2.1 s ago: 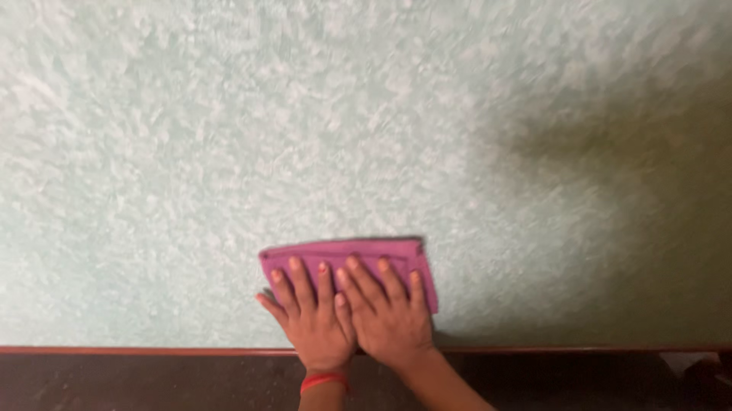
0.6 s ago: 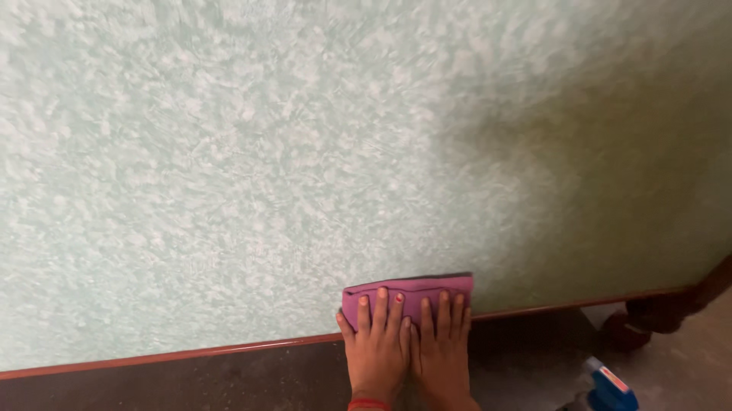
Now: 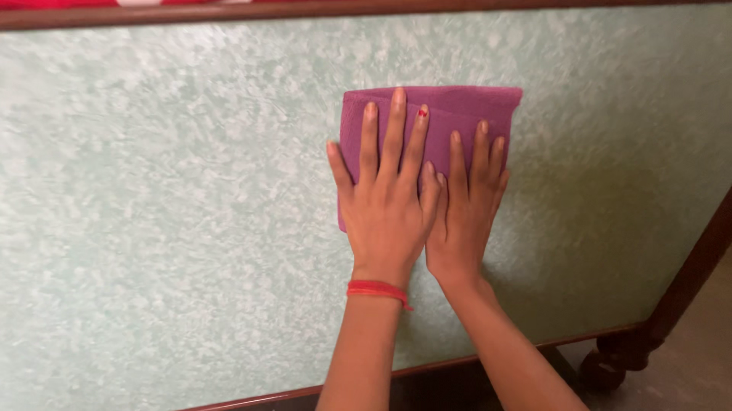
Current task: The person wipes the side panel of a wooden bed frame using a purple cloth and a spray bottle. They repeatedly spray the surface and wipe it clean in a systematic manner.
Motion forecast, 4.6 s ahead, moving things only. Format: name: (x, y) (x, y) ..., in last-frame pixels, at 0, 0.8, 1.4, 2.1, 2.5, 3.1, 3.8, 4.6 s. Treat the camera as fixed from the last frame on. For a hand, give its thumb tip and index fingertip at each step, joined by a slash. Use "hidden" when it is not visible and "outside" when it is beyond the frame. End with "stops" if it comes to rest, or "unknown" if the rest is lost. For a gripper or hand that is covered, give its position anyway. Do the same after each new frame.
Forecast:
purple cloth: (428, 154) (413, 338) (314, 189) (318, 374) (372, 224) (353, 322) (352, 204) (373, 329)
left hand: (425, 169)/(418, 115) (411, 353)/(400, 322) (309, 202)/(290, 164) (327, 387)/(297, 363) (374, 227)/(357, 188) (350, 330)/(338, 303) (357, 199)/(342, 156) (376, 335)/(366, 309)
right hand: (432, 180)/(457, 138) (414, 369)/(428, 330) (324, 221)/(332, 177) (343, 399)/(328, 369) (382, 244)/(385, 201) (361, 338)/(364, 310) (367, 223)/(372, 177) (384, 349)/(387, 318)

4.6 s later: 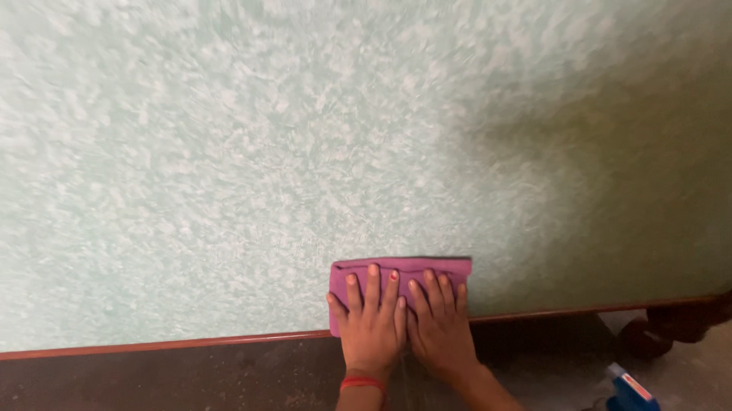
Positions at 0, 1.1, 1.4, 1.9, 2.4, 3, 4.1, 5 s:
purple cloth: (399, 295) outside outside outside (284, 11) (693, 43) (192, 126) (554, 193)
left hand: (402, 300)/(393, 273) outside outside outside (308, 24)/outside (704, 47)/outside (198, 162)/(135, 89) (542, 211)/(552, 149)
right hand: (410, 315)/(415, 284) outside outside (238, 14)/outside (315, 56)/outside (687, 79)/outside (203, 183)/(157, 95) (525, 230)/(562, 160)

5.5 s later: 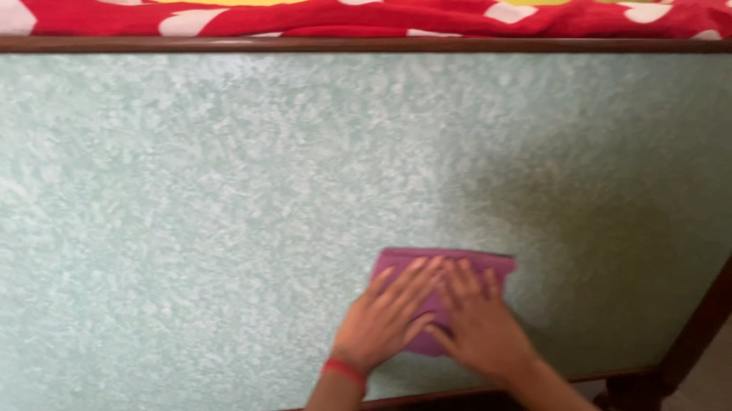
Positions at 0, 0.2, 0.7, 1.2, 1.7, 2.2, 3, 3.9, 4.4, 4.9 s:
purple cloth: (440, 298) (337, 339) (336, 352) (441, 351) (462, 353) (461, 294) (418, 195) (637, 157) (510, 232) (403, 300)
spray bottle with blue trigger head: hidden hidden outside outside outside (604, 358) (729, 145) outside outside (677, 348)
left hand: (433, 319)/(435, 269) (335, 358)/(326, 311) (346, 380)/(329, 332) (446, 370)/(437, 325) (460, 376)/(463, 329) (473, 311)/(437, 262) (454, 197)/(403, 150) (678, 165)/(673, 107) (544, 246)/(525, 193) (438, 300)/(391, 269)
right hand: (429, 329)/(441, 277) (338, 370)/(341, 317) (347, 387)/(338, 334) outside/(531, 349) outside (544, 377)/(541, 360) (559, 179)/(562, 177) (712, 210)/(699, 201) (638, 271)/(639, 270) (579, 325)/(584, 320)

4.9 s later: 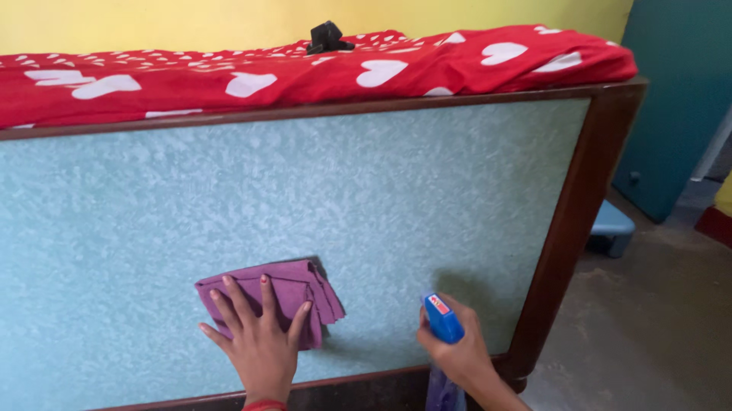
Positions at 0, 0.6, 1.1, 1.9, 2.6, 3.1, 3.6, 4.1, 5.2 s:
purple cloth: (270, 306) (269, 315) (330, 313) (330, 312) (391, 214) (472, 237) (450, 376) (394, 238) (365, 287)
spray bottle with blue trigger head: (445, 357) (445, 391) (541, 387) outside hidden hidden outside stops
left hand: (306, 305)/(262, 278) (305, 314)/(262, 288) (365, 316)/(326, 288) (368, 318)/(329, 289) (411, 216)/(399, 175) (471, 251)/(469, 215) (436, 392)/(441, 360) (382, 247)/(374, 213) (361, 291)/(343, 262)
right hand: (421, 328)/(426, 323) (425, 381)/(430, 369) (527, 355)/(532, 348) outside (421, 234)/(419, 201) (472, 256)/(497, 228) (444, 408)/(463, 373) (405, 266)/(421, 226) (375, 316)/(380, 277)

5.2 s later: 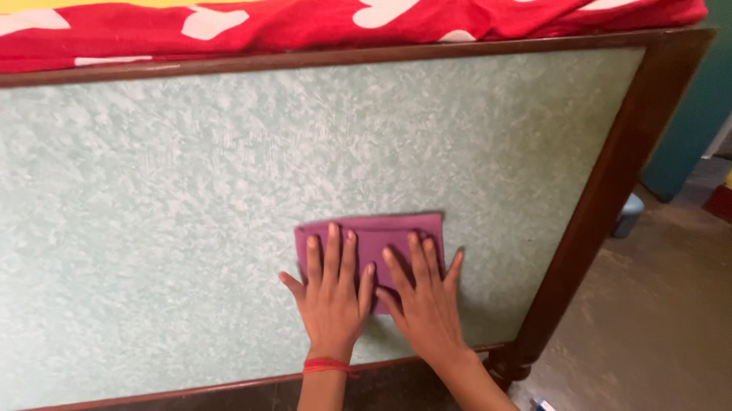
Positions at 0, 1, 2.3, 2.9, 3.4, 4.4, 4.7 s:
purple cloth: (371, 264) (338, 315) (390, 277) (511, 208) (478, 337) (485, 153) (477, 149)
spray bottle with blue trigger head: (542, 405) (542, 405) (542, 405) (542, 405) (542, 405) (710, 261) outside
left hand: (367, 268)/(346, 237) (344, 316)/(314, 294) (394, 282)/(375, 250) (514, 217)/(538, 172) (477, 343)/(496, 316) (510, 167)/(502, 105) (500, 167)/(492, 106)
right hand: (382, 294)/(388, 254) (362, 332)/(346, 301) (405, 292)/(403, 259) (517, 232)/(536, 190) (531, 400)/(537, 347) (629, 204)/(628, 194) (661, 154)/(658, 150)

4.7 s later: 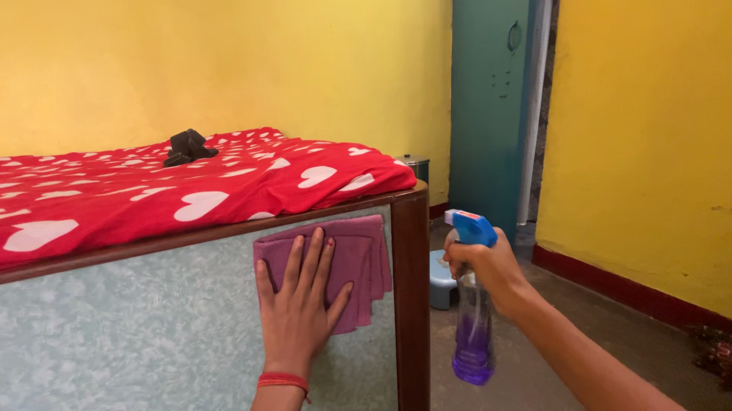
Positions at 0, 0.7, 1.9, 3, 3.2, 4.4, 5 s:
purple cloth: (324, 275) (323, 329) outside (362, 259) (385, 248) outside (441, 370)
spray bottle with blue trigger head: (472, 299) (503, 400) outside hidden hidden outside outside
left hand: (347, 285)/(326, 240) (345, 338)/(323, 296) outside/(328, 384) (310, 306)/(286, 255) (310, 287)/(280, 236) (343, 281)/(326, 230) (327, 408)/(303, 376)
right hand: (451, 255)/(449, 252) (477, 364)/(476, 362) outside (313, 286)/(345, 240) (359, 263)/(356, 236) outside/(452, 400) (432, 367)/(465, 347)

